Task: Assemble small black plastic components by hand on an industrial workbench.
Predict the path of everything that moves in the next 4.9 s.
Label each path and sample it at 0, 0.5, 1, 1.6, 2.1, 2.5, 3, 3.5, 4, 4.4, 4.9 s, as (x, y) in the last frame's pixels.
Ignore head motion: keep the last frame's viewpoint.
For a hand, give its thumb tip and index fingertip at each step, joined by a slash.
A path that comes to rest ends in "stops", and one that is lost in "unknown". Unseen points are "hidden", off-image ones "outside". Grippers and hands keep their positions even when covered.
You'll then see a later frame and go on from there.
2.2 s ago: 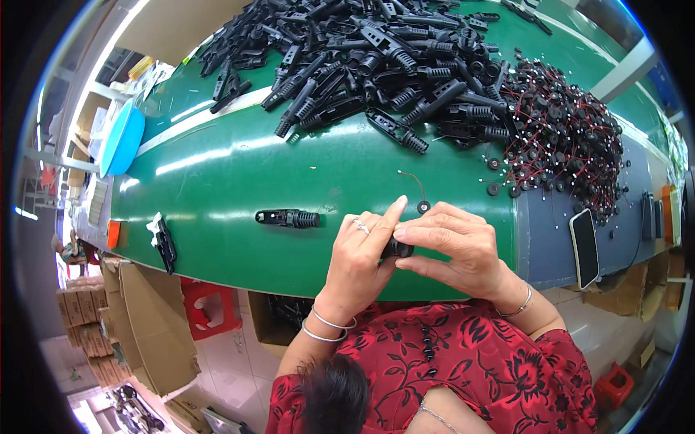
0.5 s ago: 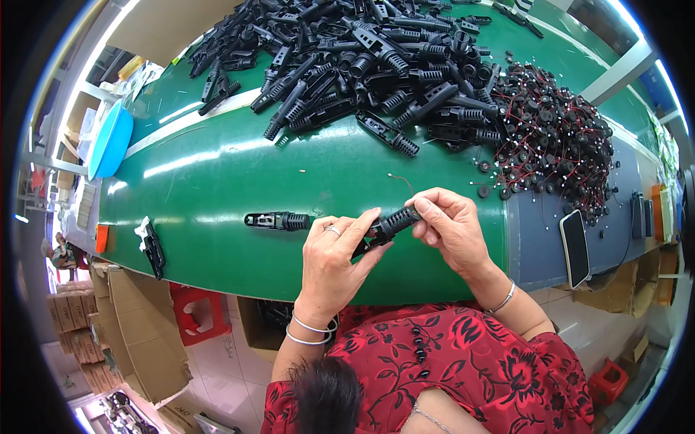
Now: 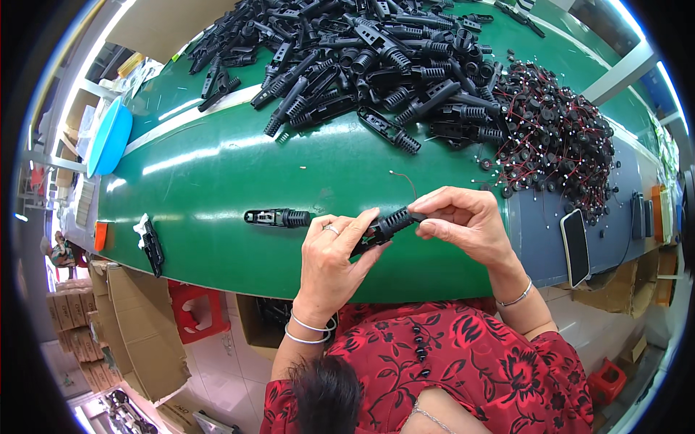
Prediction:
black ribbed plastic housing: (380, 230) (379, 241) (383, 250) (381, 245) (381, 248) (387, 244) (374, 266) (378, 268) (380, 270) (380, 266) (377, 262)
round black cap with wire: (417, 216) (420, 225) (422, 227) (419, 229) (425, 232) (419, 228) (387, 247) (382, 243) (380, 242) (380, 246) (377, 256)
left hand: (379, 246)/(377, 210) (379, 255)/(383, 221) (375, 264)/(392, 229) (382, 260)/(389, 221) (385, 262)/(389, 223) (397, 262)/(394, 224) (383, 225)/(408, 254) (367, 222)/(399, 245) (365, 231)/(396, 251) (363, 230)/(393, 251) (364, 255)/(405, 248)
right hand: (423, 224)/(417, 209) (419, 243)/(417, 218) (423, 246)/(419, 220) (420, 248)/(413, 220) (415, 249)/(409, 225) (413, 247)/(406, 222) (385, 259)/(380, 237) (380, 258)/(376, 241) (377, 257)/(376, 240) (381, 260)/(380, 242) (380, 269)/(374, 249)

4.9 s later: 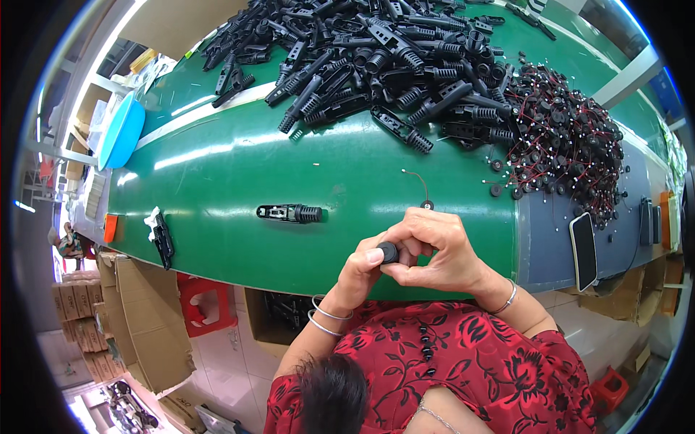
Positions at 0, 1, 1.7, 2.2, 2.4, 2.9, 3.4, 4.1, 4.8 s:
black ribbed plastic housing: (388, 258) hidden (266, 241) (261, 226) stops
black ribbed plastic housing: (402, 129) (402, 129) (402, 129) (406, 134) (401, 139) (416, 248) (407, 279) (369, 246) (382, 248)
round black cap with wire: (427, 205) (427, 205) (428, 207) (456, 224) (469, 219) (464, 230) (445, 237) (460, 266) (435, 256)
left hand: (375, 251)/(415, 246) (399, 269)/(404, 277) (288, 246)/(260, 223) (398, 145)/(415, 129) (396, 152)/(410, 130) (417, 263)/(430, 228) (409, 294)/(426, 268) (385, 260)/(385, 230) (386, 258)/(390, 227)
right hand: (390, 265)/(385, 245) (387, 285)/(387, 269) (423, 217)/(435, 200) (451, 229)/(454, 216) (462, 228)/(462, 214) (456, 244)/(454, 219) (447, 243)/(444, 233) (441, 270)/(451, 243) (424, 269)/(431, 245)

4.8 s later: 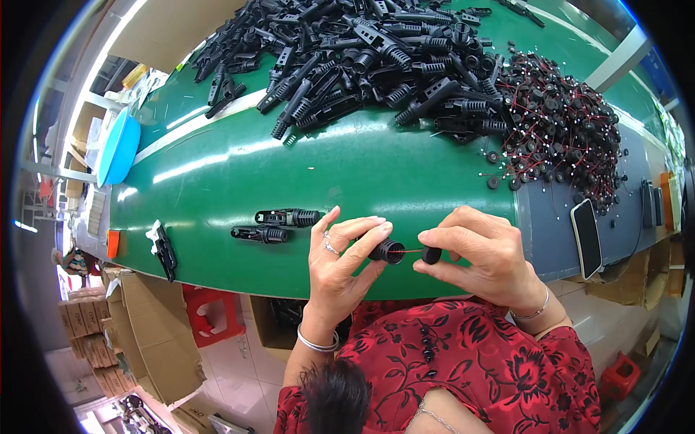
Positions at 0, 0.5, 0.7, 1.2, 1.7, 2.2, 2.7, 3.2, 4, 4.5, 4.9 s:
black ribbed plastic housing: (378, 248) (376, 256) (375, 258) (372, 252) (374, 249) (374, 250) (377, 245) (374, 242) (367, 238) (373, 240) (374, 240)
round black cap with wire: (431, 254) (429, 230) (421, 230) (416, 226) (418, 225) (411, 233) (394, 226) (397, 225) (378, 232) (366, 229) (374, 234)
left hand: (384, 259)/(386, 227) (401, 266)/(390, 238) (401, 263)/(392, 238) (391, 258)/(385, 231) stops
right hand: (422, 267)/(426, 243) (422, 242)/(431, 227) (420, 230)/(428, 235) (424, 237)/(409, 213) (423, 224)/(410, 228) (412, 220)/(417, 239) (402, 234)/(397, 216) (408, 235)/(395, 213) (388, 244)/(379, 214) (369, 247)/(370, 220) (371, 246)/(374, 223)

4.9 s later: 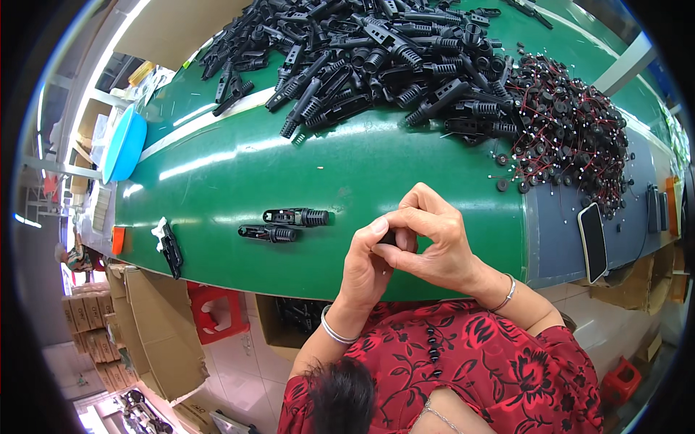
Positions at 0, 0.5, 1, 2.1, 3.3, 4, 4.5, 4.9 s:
black ribbed plastic housing: (386, 241) (387, 244) (391, 256) (396, 259) (405, 275) (403, 278) (373, 277) (321, 261)
round black cap with wire: (386, 235) (394, 237) (397, 247) (406, 253) hidden (403, 264) (368, 272) hidden
left hand: (371, 216)/(398, 243) (359, 213)/(400, 239) (375, 216)/(409, 253) (380, 224)/(404, 252) (397, 243)/(423, 255) (400, 237)/(431, 252) (359, 252)/(376, 276) (353, 251)/(338, 247)
right hand: (382, 247)/(385, 224) (401, 249)/(395, 228) (407, 254)/(402, 236) (408, 268)/(422, 243) (400, 272)/(400, 250) (409, 281)/(405, 255) (437, 269)/(431, 239) (499, 196)/(504, 178)

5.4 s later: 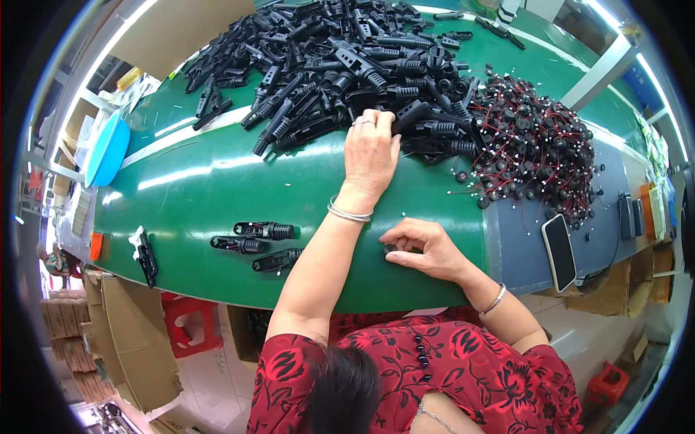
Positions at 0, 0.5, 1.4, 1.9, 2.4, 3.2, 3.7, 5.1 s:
black ribbed plastic housing: (402, 119) (399, 140) (355, 233) (363, 233) (362, 237) (347, 248) (352, 276) (337, 260)
round black cap with wire: (390, 248) (400, 238) (426, 214) (451, 228) (422, 222) (405, 238) (407, 219) (395, 265)
left hand: (397, 137)/(393, 116) (400, 154)/(391, 132) (372, 242)/(360, 211) (373, 247)/(366, 220) (369, 250)/(365, 226) (370, 249)/(341, 246) (388, 267)/(385, 258) (371, 245)/(349, 244)
right hand: (389, 258)/(385, 242) (399, 246)/(393, 234) (432, 221)/(424, 201) (473, 212)/(438, 210) (439, 211)/(415, 206) (410, 245)/(404, 224) (417, 213)/(407, 209) (399, 283)/(397, 252)

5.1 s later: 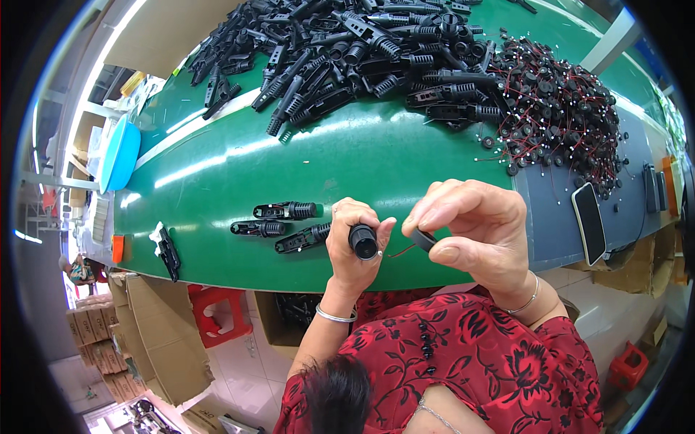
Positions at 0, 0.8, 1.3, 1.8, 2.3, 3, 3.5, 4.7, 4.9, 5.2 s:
black ribbed plastic housing: (361, 238) (372, 234) (374, 239) (373, 232) (379, 222) (401, 223) (396, 244) (391, 244) stops
round black cap with wire: (424, 240) (430, 238) (414, 225) (390, 233) (408, 220) (452, 204) (434, 233) (392, 225) (388, 228) (387, 233)
left hand: (395, 220)/(372, 220) (402, 220)/(381, 219) (404, 222)/(386, 222) (395, 223)/(381, 214) (389, 221)/(382, 208) (356, 247)/(341, 187) (417, 261)/(420, 232) (375, 210)/(410, 234) (369, 214)/(405, 232) (377, 222)/(408, 232)
right hand: (429, 260)/(425, 225) (437, 256)/(432, 221) (418, 244)/(416, 213) (393, 249)/(391, 219) (409, 235)/(404, 210) (445, 215)/(439, 192) (432, 252)/(419, 227) (392, 249)/(390, 222) (387, 250)/(385, 225) (386, 253)/(386, 230)

